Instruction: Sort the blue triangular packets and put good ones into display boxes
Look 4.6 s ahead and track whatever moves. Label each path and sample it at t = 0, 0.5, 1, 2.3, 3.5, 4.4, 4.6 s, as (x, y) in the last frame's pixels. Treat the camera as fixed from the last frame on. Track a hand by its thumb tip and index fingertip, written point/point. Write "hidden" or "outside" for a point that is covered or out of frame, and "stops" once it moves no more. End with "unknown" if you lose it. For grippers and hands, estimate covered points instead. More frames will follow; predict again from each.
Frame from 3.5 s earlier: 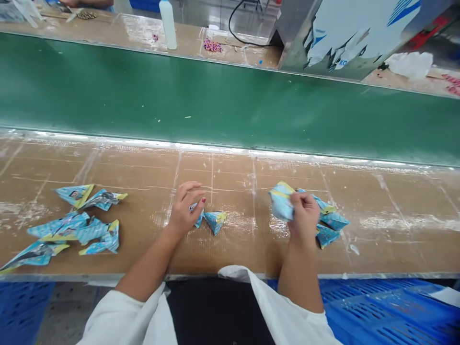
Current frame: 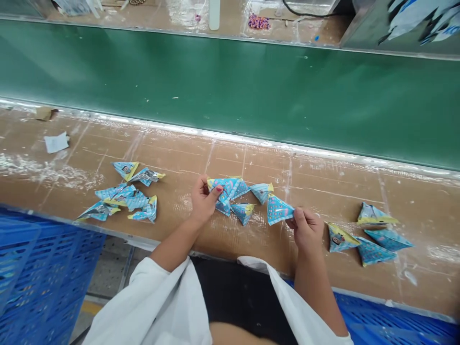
blue triangular packet: (224, 189) (219, 176) (247, 202) (255, 216) (243, 227) (257, 223) (237, 230)
blue triangular packet: (278, 210) (260, 213) stops
left hand: (223, 185)/(213, 189) (213, 174)/(215, 181) (248, 210)/(241, 207) (257, 227)/(263, 210) (247, 224)/(242, 225) (218, 228)/(219, 225) (237, 249)/(234, 243)
right hand: (295, 209)/(295, 225) (283, 212)/(282, 216) (253, 208)/(250, 208) (245, 221)/(255, 206) (254, 226)/(249, 230) (300, 236)/(291, 228) (256, 239)/(247, 236)

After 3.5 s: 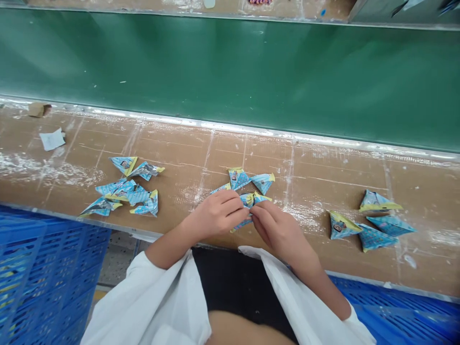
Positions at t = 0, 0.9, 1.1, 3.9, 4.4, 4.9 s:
blue triangular packet: (244, 218) (259, 214) (238, 221) (153, 186) stops
blue triangular packet: hidden hidden hidden hidden (419, 47) (279, 197)
left hand: (249, 215)/(243, 216) (219, 220)/(221, 217) (239, 239)/(237, 234) (270, 239)/(280, 244) (238, 214)/(236, 187) (238, 205)/(235, 173)
right hand: (256, 217)/(251, 221) (303, 225)/(293, 218) (258, 230)/(249, 227) unknown

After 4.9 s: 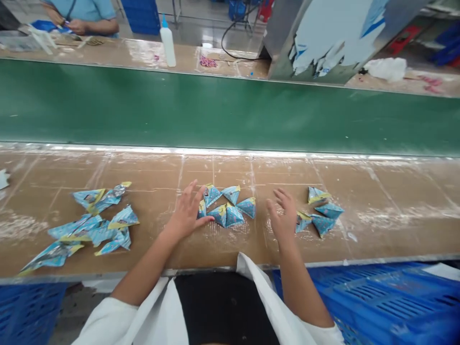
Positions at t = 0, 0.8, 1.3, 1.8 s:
blue triangular packet: (303, 221) (304, 218) (309, 211) hidden
left hand: (212, 218)/(205, 188) (199, 204)/(195, 185) (193, 200)/(191, 186) (188, 197)/(185, 185)
right hand: (269, 203)/(273, 192) (300, 209)/(308, 214) (335, 208)/(311, 210) unknown

